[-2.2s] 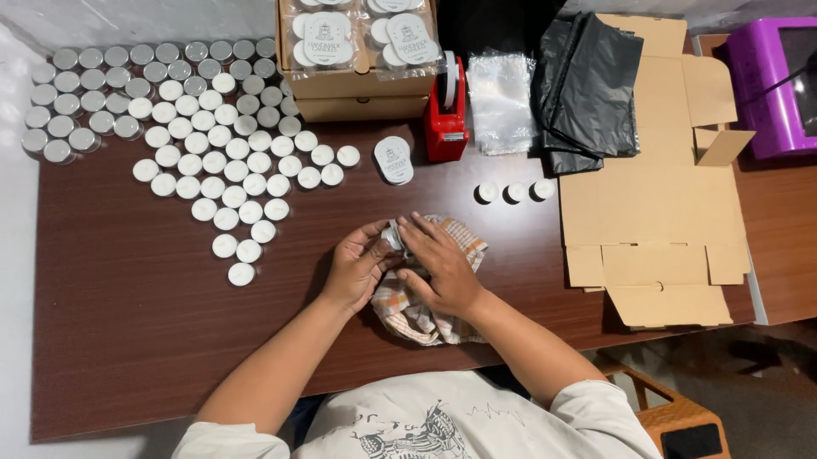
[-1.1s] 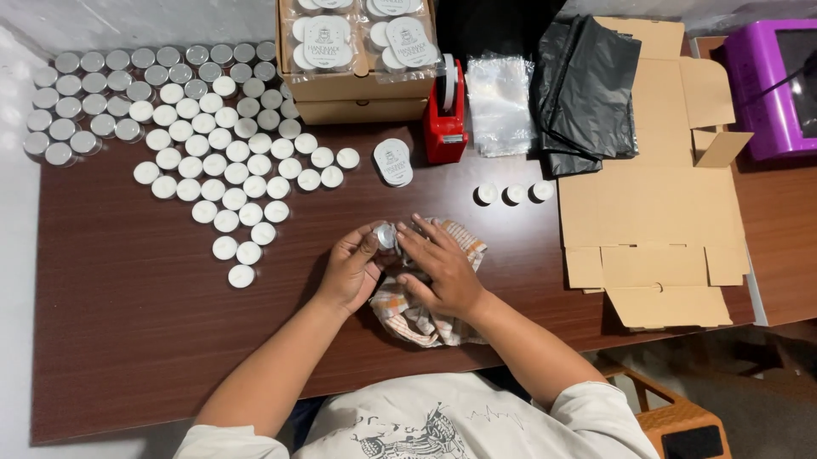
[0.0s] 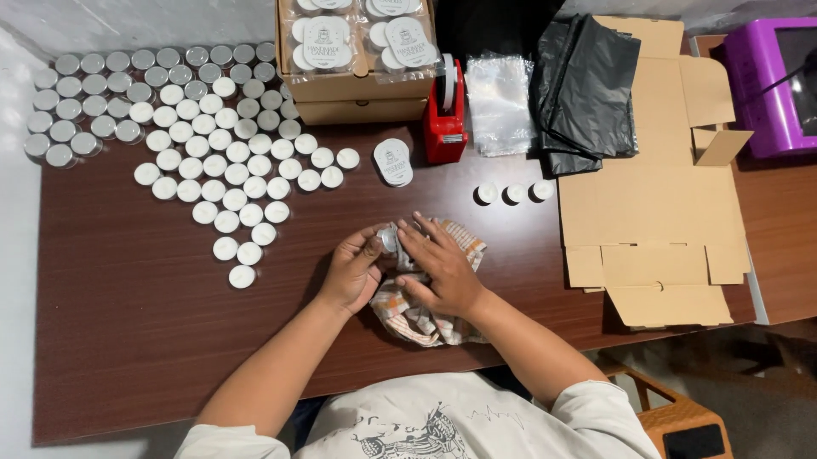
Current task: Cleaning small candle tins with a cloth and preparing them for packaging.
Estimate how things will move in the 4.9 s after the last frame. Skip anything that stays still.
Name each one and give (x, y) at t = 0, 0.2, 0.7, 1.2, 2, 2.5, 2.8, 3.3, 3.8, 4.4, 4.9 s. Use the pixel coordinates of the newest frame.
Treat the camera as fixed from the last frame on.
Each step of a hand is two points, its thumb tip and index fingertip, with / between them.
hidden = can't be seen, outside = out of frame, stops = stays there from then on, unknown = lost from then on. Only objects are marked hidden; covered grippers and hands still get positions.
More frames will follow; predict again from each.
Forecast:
small silver tealight candle tin: (387, 238) (385, 239) (386, 239) (392, 242) (391, 239) (390, 237) (387, 238) (397, 246) (389, 240) (394, 263) (395, 263)
left hand: (381, 235)/(388, 222) (382, 234)/(390, 226) (380, 234)/(389, 225) (392, 240)/(398, 229) (397, 254)/(388, 229) (395, 248)/(386, 224) (389, 240)/(388, 221) (393, 240)/(401, 232) (375, 232)/(393, 224) (384, 242)/(403, 254) (385, 240)/(400, 259)
right hand: (396, 279)/(396, 233) (390, 296)/(386, 249) (397, 281)/(395, 234) (392, 286)/(392, 233) (389, 301)/(391, 241) (392, 287)/(399, 229) (390, 296)/(392, 240) (388, 281)/(399, 223) (412, 255)/(408, 230) (404, 259)/(399, 243) (399, 271)/(393, 264)

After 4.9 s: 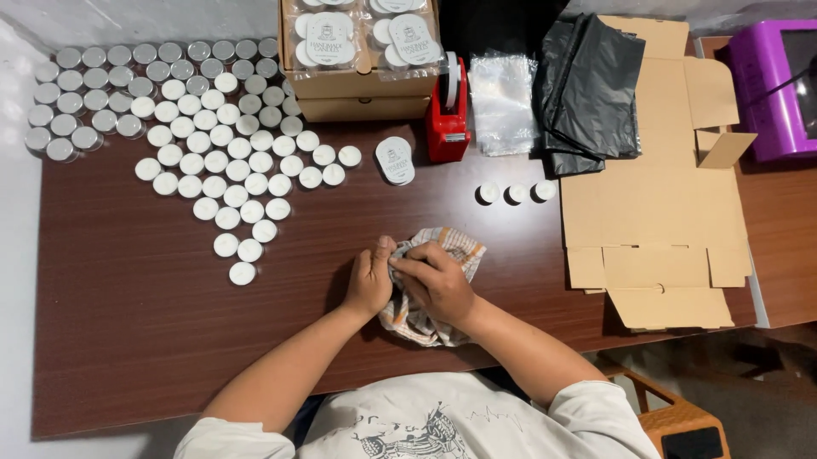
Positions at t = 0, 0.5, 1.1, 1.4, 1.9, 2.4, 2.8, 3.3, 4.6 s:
small silver tealight candle tin: (396, 263) (396, 264) (396, 263) (397, 260) (402, 251) (399, 250) (403, 252) (401, 254) (400, 246)
left hand: (386, 240)/(400, 259) (383, 243)/(398, 265) (384, 245)/(393, 269) (387, 244)/(388, 268) (405, 249)/(401, 240) (414, 262)/(400, 237) (416, 264)/(404, 237) (416, 264)/(404, 239) (410, 259)/(397, 236)
right hand: (399, 271)/(393, 264) (401, 273)/(393, 265) (401, 272)/(394, 262) (402, 270)/(396, 263) (415, 246)/(409, 238) (414, 249)/(409, 241) (416, 249)/(409, 239) (413, 249)/(408, 240) (413, 256)/(409, 249)

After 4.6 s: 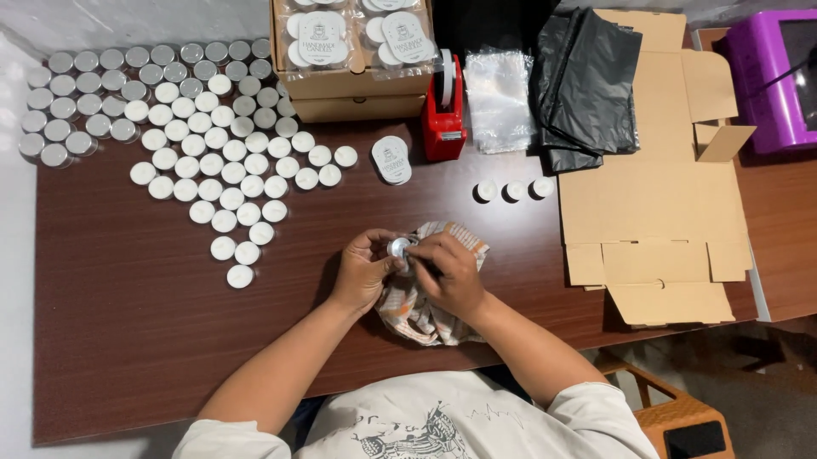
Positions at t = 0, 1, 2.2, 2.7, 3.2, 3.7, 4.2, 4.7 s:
left hand: (409, 260)/(395, 237) (416, 269)/(405, 242) (389, 232)/(405, 245) (393, 234)/(402, 256) (390, 233)/(403, 252) stops
right hand: (411, 257)/(407, 250) (410, 257)/(406, 254) (394, 270)/(391, 268) (397, 271)/(392, 266) (407, 247)/(406, 243) (393, 274)/(392, 269) (399, 260)/(399, 253) (404, 252)/(404, 248)

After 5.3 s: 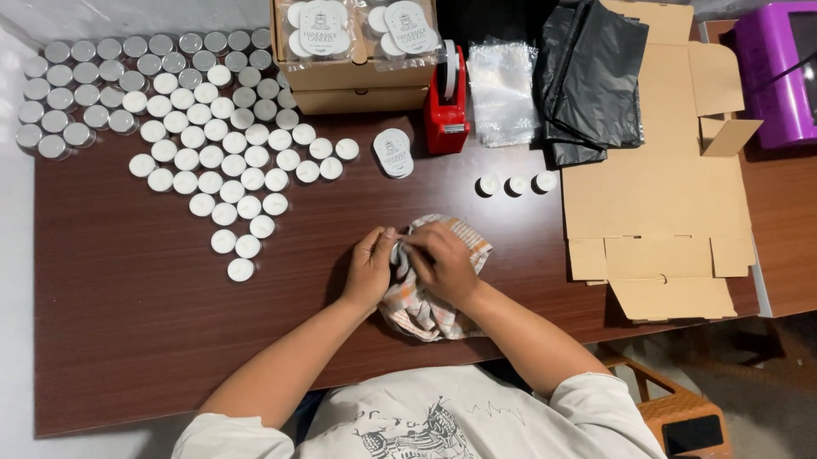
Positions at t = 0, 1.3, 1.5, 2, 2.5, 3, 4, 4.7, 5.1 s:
small silver tealight candle tin: (394, 252) (408, 238) (403, 242) (405, 247) (408, 248) (408, 250) (399, 238) stops
left hand: (393, 229)/(403, 249) (413, 249)/(408, 228) (409, 249)/(405, 229) (415, 255)/(406, 224) (412, 263)/(394, 221) (409, 261)/(391, 223) (403, 249)/(395, 219) (400, 241)/(401, 225) (395, 238)/(397, 223)
right hand: (406, 246)/(403, 240) (420, 235)/(416, 219) (414, 245)/(412, 231) (413, 251)/(406, 247) (423, 244)/(408, 244) (423, 241)/(413, 241) (414, 257)/(418, 242) (409, 257)/(404, 251) (412, 250)/(407, 243)

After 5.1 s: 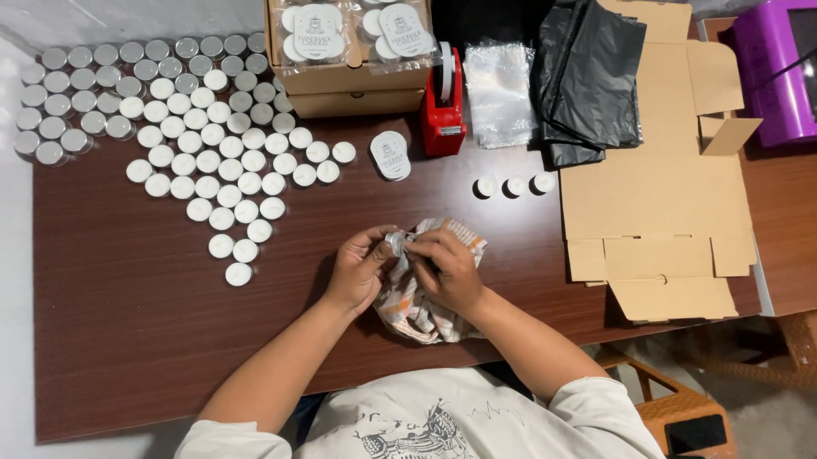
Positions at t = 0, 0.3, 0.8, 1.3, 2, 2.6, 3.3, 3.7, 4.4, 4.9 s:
left hand: (393, 241)/(395, 225) (397, 243)/(399, 228) (401, 237)/(408, 226) (387, 235)/(401, 229) (386, 228)/(405, 240) (380, 224)/(402, 239) (386, 229)/(404, 243) (388, 227)/(404, 237) (384, 229)/(401, 240) (384, 230)/(398, 244)
right hand: (410, 253)/(404, 246) (412, 257)/(406, 249) (412, 245)/(402, 239) (409, 253)/(404, 250) (405, 258)/(399, 256) (404, 259)/(399, 257) (406, 253)/(398, 249) (401, 259)/(392, 255) (398, 266)/(389, 262) (399, 261)/(393, 256)

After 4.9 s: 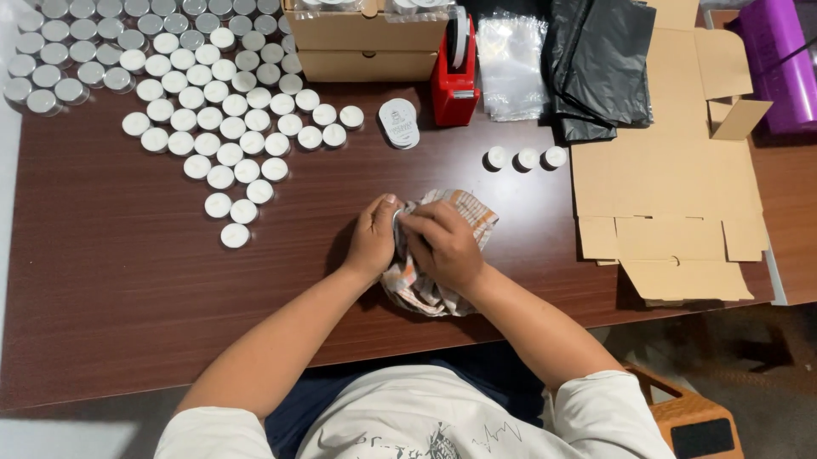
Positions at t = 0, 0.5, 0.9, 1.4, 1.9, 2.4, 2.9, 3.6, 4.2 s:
small silver tealight candle tin: (400, 218) (403, 221) (400, 218) (401, 218) (412, 205) stops
left hand: (390, 198)/(403, 215) (395, 198)/(405, 218) (395, 197)/(406, 213) (394, 197)/(405, 213) (409, 196)/(412, 180) (416, 210)/(413, 189) (412, 206)/(412, 187) (406, 199)/(411, 185) (406, 198)/(412, 187)
right hand: (406, 226)/(400, 219) (417, 210)/(410, 204) (404, 230)/(398, 227) (408, 224)/(402, 220) (430, 199)/(420, 194) (425, 208)/(419, 200) (419, 216)/(411, 208) (425, 210)/(417, 204) (419, 217)/(415, 204)

